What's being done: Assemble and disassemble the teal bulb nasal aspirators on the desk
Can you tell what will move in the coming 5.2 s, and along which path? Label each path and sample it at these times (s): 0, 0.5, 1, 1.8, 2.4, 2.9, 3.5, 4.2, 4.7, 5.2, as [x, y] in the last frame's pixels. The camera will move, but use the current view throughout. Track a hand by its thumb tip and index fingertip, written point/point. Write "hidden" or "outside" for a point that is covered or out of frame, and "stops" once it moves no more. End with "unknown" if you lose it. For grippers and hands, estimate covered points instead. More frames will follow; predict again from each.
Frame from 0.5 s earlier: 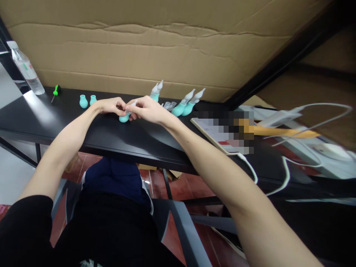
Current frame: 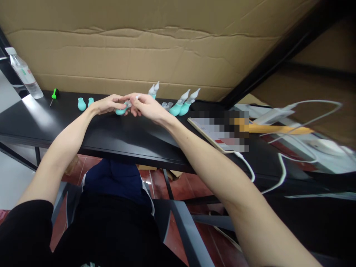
teal rubber bulb: [120, 111] [120, 104] [119, 106] [117, 100] stops
translucent nozzle with collar: [131, 102] [132, 102] [131, 102] [124, 88] [116, 89] stops
left hand: [129, 112]/[127, 112] [131, 111]/[127, 105] [134, 107]/[128, 111] [123, 96]/[121, 92] [116, 99]/[118, 88] [117, 99]/[119, 88] [117, 98]/[119, 88] [119, 97]/[119, 86] stops
right hand: [126, 97]/[121, 105] [129, 105]/[130, 101] [129, 104]/[125, 102] [132, 112]/[125, 113] [163, 104]/[161, 103] [163, 110]/[163, 106] [161, 111]/[162, 107] [163, 110]/[163, 106] [164, 111]/[163, 110] unknown

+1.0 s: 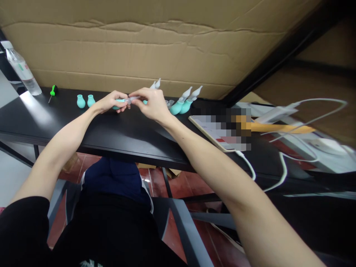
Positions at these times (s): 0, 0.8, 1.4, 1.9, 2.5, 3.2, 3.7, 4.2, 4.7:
translucent nozzle with collar: [131, 99] [124, 84] [116, 86] stops
left hand: [134, 104]/[128, 109] [122, 93]/[121, 89] [116, 96]/[118, 85] [117, 96]/[119, 85] [117, 96]/[119, 85] [119, 94]/[119, 83] stops
right hand: [129, 102]/[125, 99] [132, 110]/[124, 111] [164, 102]/[162, 101] [163, 108]/[163, 104] [161, 109]/[162, 105] [163, 108]/[164, 104] [165, 109]/[163, 107] unknown

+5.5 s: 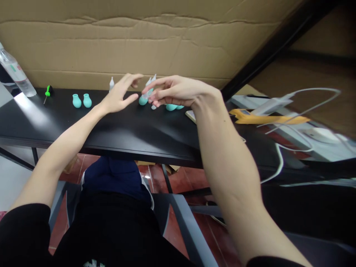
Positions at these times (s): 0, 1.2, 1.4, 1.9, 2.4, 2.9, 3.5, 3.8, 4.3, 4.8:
clear plastic collar: [150, 93] [133, 87] [133, 87] [133, 86] [133, 86] [131, 87] [132, 88] [132, 86] [131, 86] [129, 89]
left hand: [138, 98]/[141, 80] [140, 94]/[133, 88] [140, 94]/[133, 89] [139, 91]/[135, 85] [137, 88]/[136, 83] [137, 90]/[136, 83] [137, 92]/[136, 85] [135, 91]/[136, 84] [135, 87]/[135, 83] [130, 93]/[133, 87]
right hand: [145, 103]/[144, 95] [133, 89]/[141, 80] [132, 89]/[140, 81] [129, 89]/[135, 80] [127, 90]/[134, 82] [126, 94]/[132, 84] [128, 94]/[132, 85] [126, 91]/[128, 85] [126, 85]/[128, 81] [153, 97]/[155, 97]

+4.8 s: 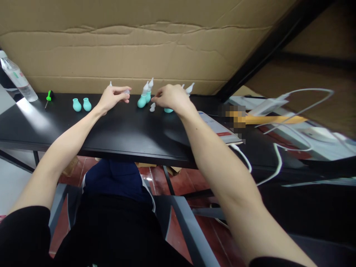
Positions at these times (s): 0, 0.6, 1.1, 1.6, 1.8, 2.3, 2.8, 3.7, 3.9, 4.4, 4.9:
clear plastic collar: [127, 93] [129, 97] [129, 90] [126, 93] [128, 93] [128, 91] [129, 92] [128, 90] [127, 92] [128, 96] [124, 106]
translucent white pointed tip: [152, 108] [148, 109] [137, 90] [135, 91] [136, 91] [133, 90] [135, 88] [134, 89] [133, 92] [131, 96] [127, 106]
left hand: [128, 96]/[131, 91] [135, 99]/[136, 95] [134, 93]/[132, 89] [136, 97]/[133, 92] [135, 94]/[133, 92] [133, 91]/[132, 91] [136, 92]/[133, 91] [132, 87]/[131, 92] [133, 89]/[130, 95] [128, 95]/[128, 100] [129, 108]/[124, 110]
right hand: [152, 99]/[153, 99] [143, 111]/[147, 108] [127, 95]/[139, 88] [126, 97]/[136, 90] [125, 96]/[137, 89] [124, 94]/[135, 90] [127, 84]/[136, 89] [128, 91]/[134, 90] [130, 93]/[131, 92] [133, 96]/[131, 98] [127, 108]/[126, 107]

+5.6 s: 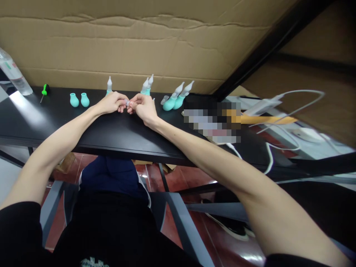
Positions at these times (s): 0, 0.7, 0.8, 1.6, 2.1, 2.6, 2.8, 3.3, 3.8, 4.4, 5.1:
teal rubber bulb: [85, 100] [85, 100] [85, 100] [104, 105] [118, 108] [118, 102] [121, 103] [123, 108] [123, 111] stops
clear plastic collar: [127, 104] [120, 97] [120, 93] [120, 93] [121, 89] [125, 91] [126, 91] [126, 99] [128, 100] stops
translucent white pointed tip: [126, 100] [126, 98] [125, 95] [126, 94] [128, 91] [132, 90] [134, 86] [132, 93] [133, 93] [137, 95] [136, 95]
left hand: [122, 103]/[126, 109] [117, 98]/[120, 96] [110, 91]/[114, 86] [105, 102]/[107, 100] [121, 104]/[116, 102] [125, 94]/[122, 92] [126, 101]/[126, 87] [126, 112]/[132, 86] [128, 111]/[131, 85] [132, 111]/[135, 86] [132, 111]/[135, 84]

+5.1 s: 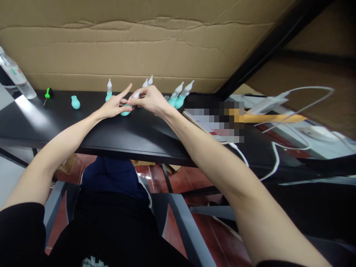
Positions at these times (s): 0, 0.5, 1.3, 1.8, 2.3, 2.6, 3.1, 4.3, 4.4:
teal rubber bulb: [125, 111] [125, 111] [122, 107] [124, 108] [120, 106] [123, 109] [121, 107] stops
clear plastic collar: [131, 102] [130, 102] [128, 105] [126, 105] [125, 104] [129, 105] [124, 97] [125, 94] [125, 94]
translucent white pointed tip: [136, 96] [135, 96] [133, 105] [132, 104] [131, 104] [134, 102] [126, 90] stops
left hand: [132, 112]/[135, 85] [132, 112]/[133, 86] [123, 110]/[131, 85] [125, 110]/[133, 83] [125, 112]/[128, 84] [134, 116]/[136, 88] [129, 103]/[130, 93] [130, 96]/[131, 79] [130, 95]/[131, 78]
right hand: [122, 103]/[130, 102] [124, 107]/[127, 101] [126, 108]/[129, 110] [124, 106]/[131, 111] [122, 109]/[125, 110] [127, 101]/[121, 103] [150, 86]/[147, 89] unknown

